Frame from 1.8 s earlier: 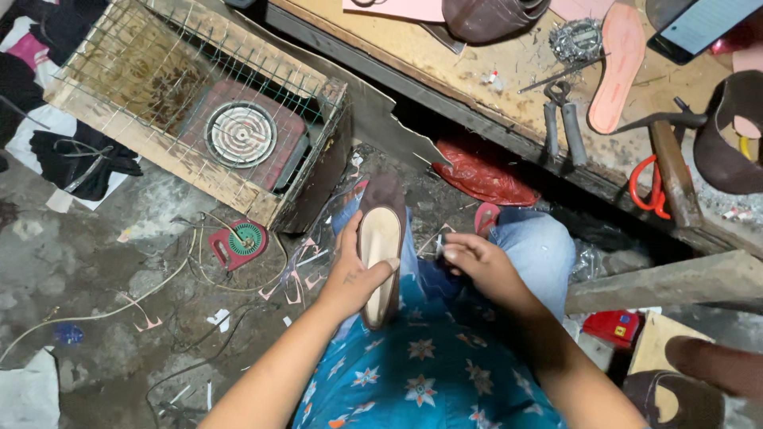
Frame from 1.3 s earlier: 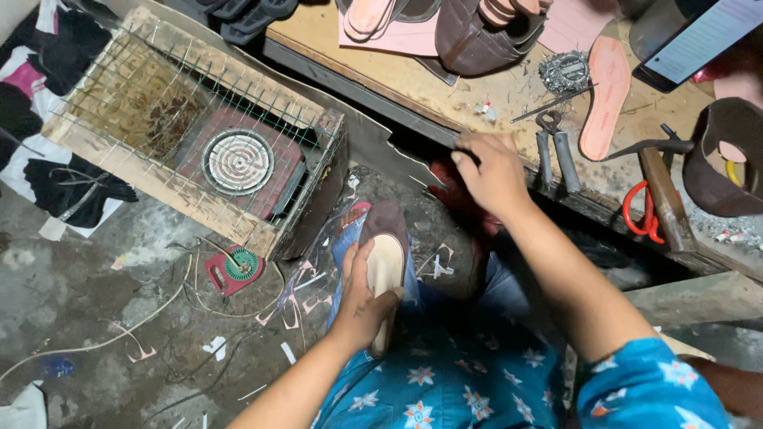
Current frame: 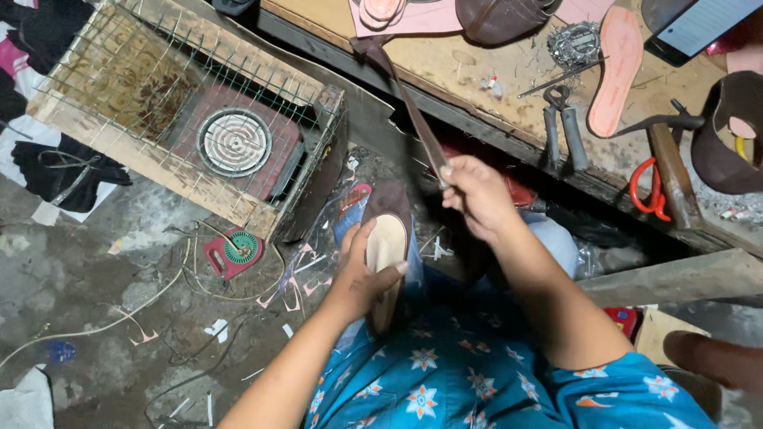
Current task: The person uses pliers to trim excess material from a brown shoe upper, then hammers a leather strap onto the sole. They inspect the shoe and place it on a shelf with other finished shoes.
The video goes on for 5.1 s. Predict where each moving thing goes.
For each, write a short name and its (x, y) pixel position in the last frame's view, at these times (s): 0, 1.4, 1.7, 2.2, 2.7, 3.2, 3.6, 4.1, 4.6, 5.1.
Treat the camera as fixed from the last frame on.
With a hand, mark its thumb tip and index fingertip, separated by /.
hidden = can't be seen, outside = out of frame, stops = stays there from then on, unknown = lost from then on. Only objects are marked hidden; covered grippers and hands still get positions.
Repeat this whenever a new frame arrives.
brown shoe on wooden last: (386, 250) (390, 279) (389, 264) (388, 260) (389, 259) (389, 259) (397, 247) (438, 255) (439, 255) (465, 219)
brown leather strap: (418, 122) (418, 168) (387, 222) (388, 241) (379, 238) (389, 234) (396, 238) (426, 267) (432, 276) (448, 237)
left hand: (399, 272)/(369, 223) (389, 242)/(399, 235) (368, 223)/(374, 217) (375, 231)/(373, 219) (336, 213)/(343, 214) (344, 251)/(348, 258) (359, 251)/(356, 251) (383, 263)/(380, 259) (394, 258)/(442, 264) (433, 243)/(409, 194)
right hand: (447, 167)/(446, 166) (405, 185)/(383, 171) (417, 253)/(415, 210) (405, 271)/(402, 241) (442, 277)/(442, 291) (425, 249)/(421, 264) (429, 246)/(410, 252) (470, 272)/(452, 278) (464, 269)/(448, 264) (462, 312)/(455, 251)

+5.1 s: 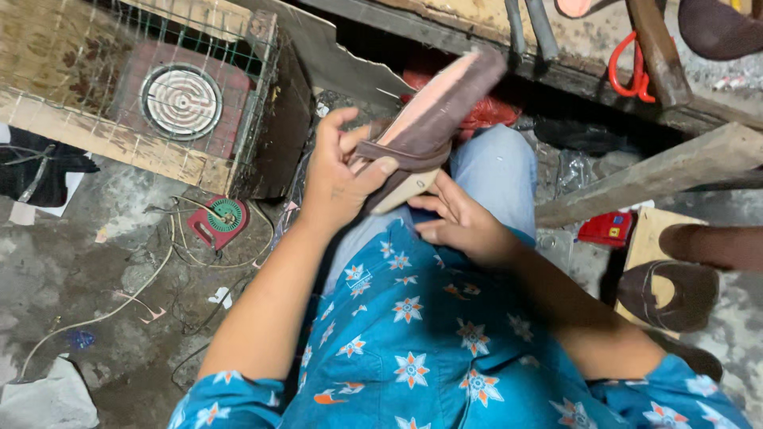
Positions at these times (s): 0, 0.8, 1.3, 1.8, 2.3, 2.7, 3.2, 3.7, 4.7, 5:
brown shoe on wooden last: (423, 133) (432, 177) (429, 178) (429, 178) (436, 176) (438, 177) (438, 177) (439, 182) (447, 169) (446, 171)
brown leather strap: (405, 156) (419, 188) (416, 187) (415, 185) (423, 161) (424, 164) (421, 163) (420, 175) (428, 164) (426, 165)
wooden-handled cobbler's hammer: (653, 42) (653, 42) (653, 42) (653, 42) (653, 42) (653, 42) (653, 42) (653, 42) (658, 39) (671, 45)
left hand: (387, 163)/(358, 116) (433, 205)/(414, 135) (431, 205)/(417, 150) (431, 202)/(418, 162) (431, 202)/(423, 192) (426, 202)/(421, 192) (426, 196)/(418, 183) (422, 198)/(419, 159) (422, 187)/(420, 168) (423, 187)/(415, 170)
right hand: (436, 235)/(423, 174) (448, 158)/(433, 148) (444, 162)/(430, 154) (446, 178)/(425, 162) (450, 173)/(433, 163) (448, 174)/(434, 160) (445, 181)/(434, 161) (432, 202)/(434, 172) (642, 47)/(667, 27) (663, 59)/(676, 29)

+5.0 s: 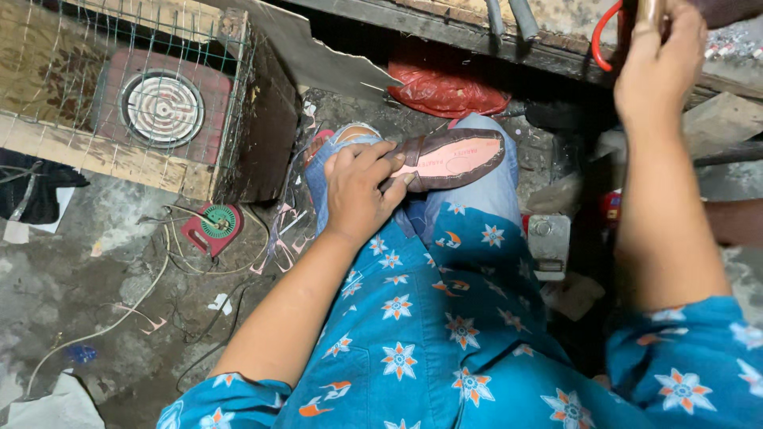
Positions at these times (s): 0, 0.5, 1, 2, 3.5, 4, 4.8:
brown shoe on wooden last: (430, 162) (431, 162) (430, 161) (435, 159) (407, 184) (386, 167) (429, 149)
brown leather strap: (410, 157) (409, 153) (408, 151) hidden (363, 191) (388, 191) (433, 190)
wooden-handled cobbler's hammer: (650, 14) (449, 187) (470, 180) (450, 176) (619, 17) (626, 22) (626, 22)
left hand: (408, 180)/(399, 163) (409, 183)/(385, 144) (408, 171)/(383, 135) (420, 192)/(404, 144) (390, 206)/(362, 163) (384, 201)/(344, 151) (403, 141)/(375, 57)
right hand: (646, 31)/outside (467, 219)/(470, 178) (461, 209)/(466, 175) (462, 220)/(469, 176) (617, 50)/(646, 12) (426, 204)/(425, 190) (468, 158)/(434, 173)

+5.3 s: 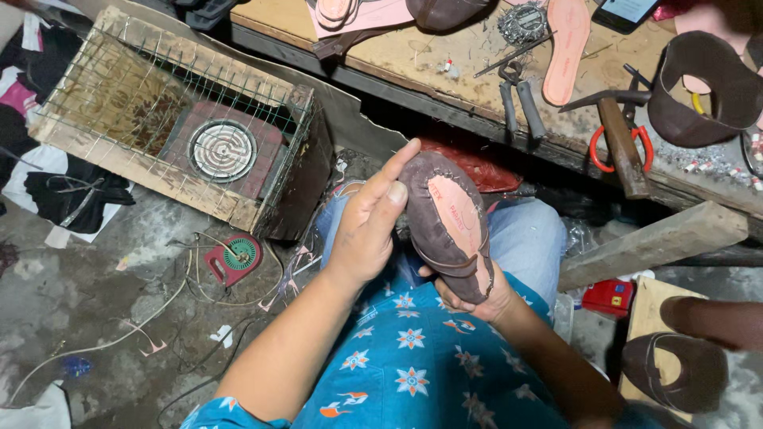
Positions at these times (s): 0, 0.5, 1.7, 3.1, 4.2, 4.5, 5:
brown shoe on wooden last: (448, 226) (429, 187) (386, 217) outside outside stops
brown leather strap: (453, 263) (436, 226) hidden outside hidden hidden hidden
left hand: (402, 192)/(416, 148) (416, 195)/(392, 127) (344, 187)/(393, 184) (367, 180)/(362, 184) (365, 174)/(364, 174) (362, 182)/(361, 179) (372, 181)/(369, 178)
right hand: (463, 245)/(424, 273) (472, 231)/(438, 240) (444, 251)/(428, 246) outside outside (400, 125)/(402, 118) (517, 204)/(536, 201)

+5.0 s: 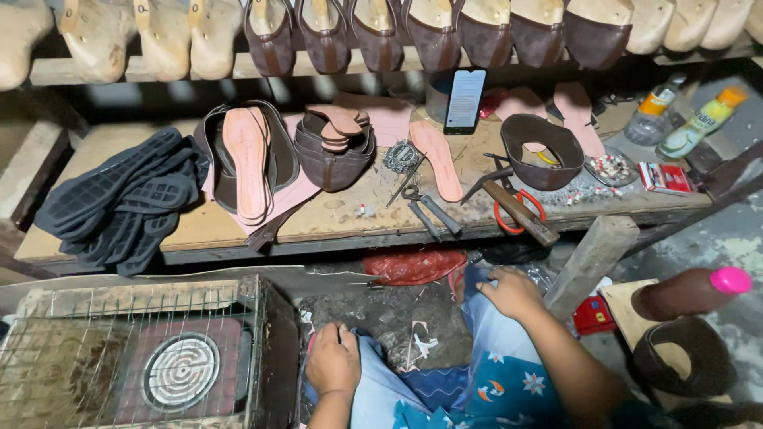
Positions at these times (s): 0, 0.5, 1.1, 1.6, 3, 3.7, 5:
wooden-handled cobbler's hammer: (513, 206) (513, 206) (513, 206) (513, 206) (513, 206) (507, 201) (491, 315)
brown stitched insole: hidden hidden hidden hidden (409, 246) (389, 365) (421, 356)
left hand: (344, 328)/(340, 326) (350, 327)/(345, 323) (343, 331)/(339, 327) (350, 324)/(345, 319) (331, 313)/(335, 315) (376, 313)/(372, 303) (386, 323)/(395, 312)
right hand: (474, 285)/(486, 274) (483, 286)/(494, 277) (477, 282)/(486, 274) (459, 215)/(466, 201) (459, 254)/(462, 244) (504, 220)/(522, 197) (498, 348)/(482, 348)

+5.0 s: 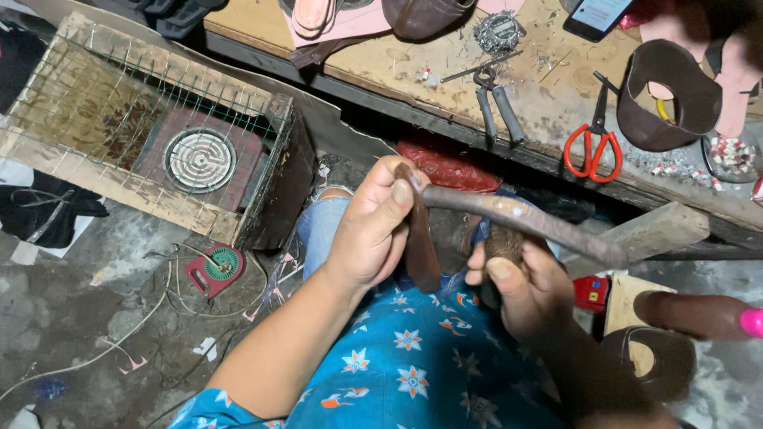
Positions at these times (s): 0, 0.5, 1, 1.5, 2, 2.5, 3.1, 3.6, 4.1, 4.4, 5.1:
wooden-handled cobbler's hammer: (505, 232) (603, 257) (591, 224) (534, 228) (498, 226) (516, 233) (550, 263) (552, 257) (520, 233) (485, 258) (564, 250)
brown stitched insole: (417, 232) (414, 208) (392, 208) (415, 224) (428, 239) (341, 89) (376, 120) (399, 103) (417, 113) (387, 197) (408, 232)
left hand: (398, 185)/(412, 181) (421, 206)/(423, 193) (432, 227)/(426, 216) (400, 188)/(412, 182) (387, 172)/(401, 172) (375, 154)/(382, 149) (392, 177)/(404, 169) (402, 192)/(416, 177) (426, 214)/(428, 195) (349, 158)/(362, 149) (404, 195)/(413, 190)
right hand: (494, 263)/(478, 258) (588, 262)/(564, 241) (587, 240)/(563, 222) (524, 247)/(506, 239) (489, 250)/(479, 234) (495, 247)/(498, 229) (530, 268)/(511, 247) (530, 264)/(508, 265) (489, 250)/(501, 226) (450, 271)/(460, 245) (564, 259)/(577, 204)

